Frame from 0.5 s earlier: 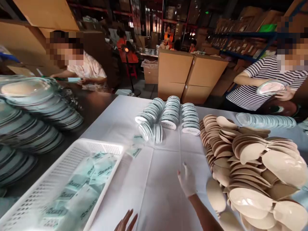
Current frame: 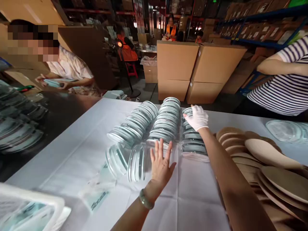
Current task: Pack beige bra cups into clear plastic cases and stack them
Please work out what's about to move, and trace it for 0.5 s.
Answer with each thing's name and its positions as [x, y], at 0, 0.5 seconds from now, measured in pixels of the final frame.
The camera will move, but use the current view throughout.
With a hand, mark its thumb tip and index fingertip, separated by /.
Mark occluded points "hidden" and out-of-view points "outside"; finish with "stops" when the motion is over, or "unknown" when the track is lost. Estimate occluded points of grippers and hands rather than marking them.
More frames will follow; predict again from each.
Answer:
left hand: [171, 161]/[171, 141] [164, 178]/[154, 161]
right hand: [183, 115]/[190, 106] [162, 100]/[170, 98]

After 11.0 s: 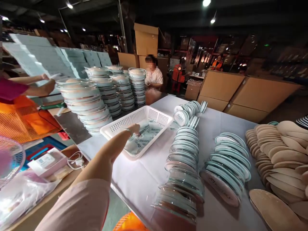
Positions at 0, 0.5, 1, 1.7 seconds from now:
small white and mint printed packet: hidden [130, 129] [191, 173] hidden
left hand: [145, 126]/[143, 124] [143, 125]/[140, 127] [184, 162]/[177, 161] [180, 188]/[179, 170]

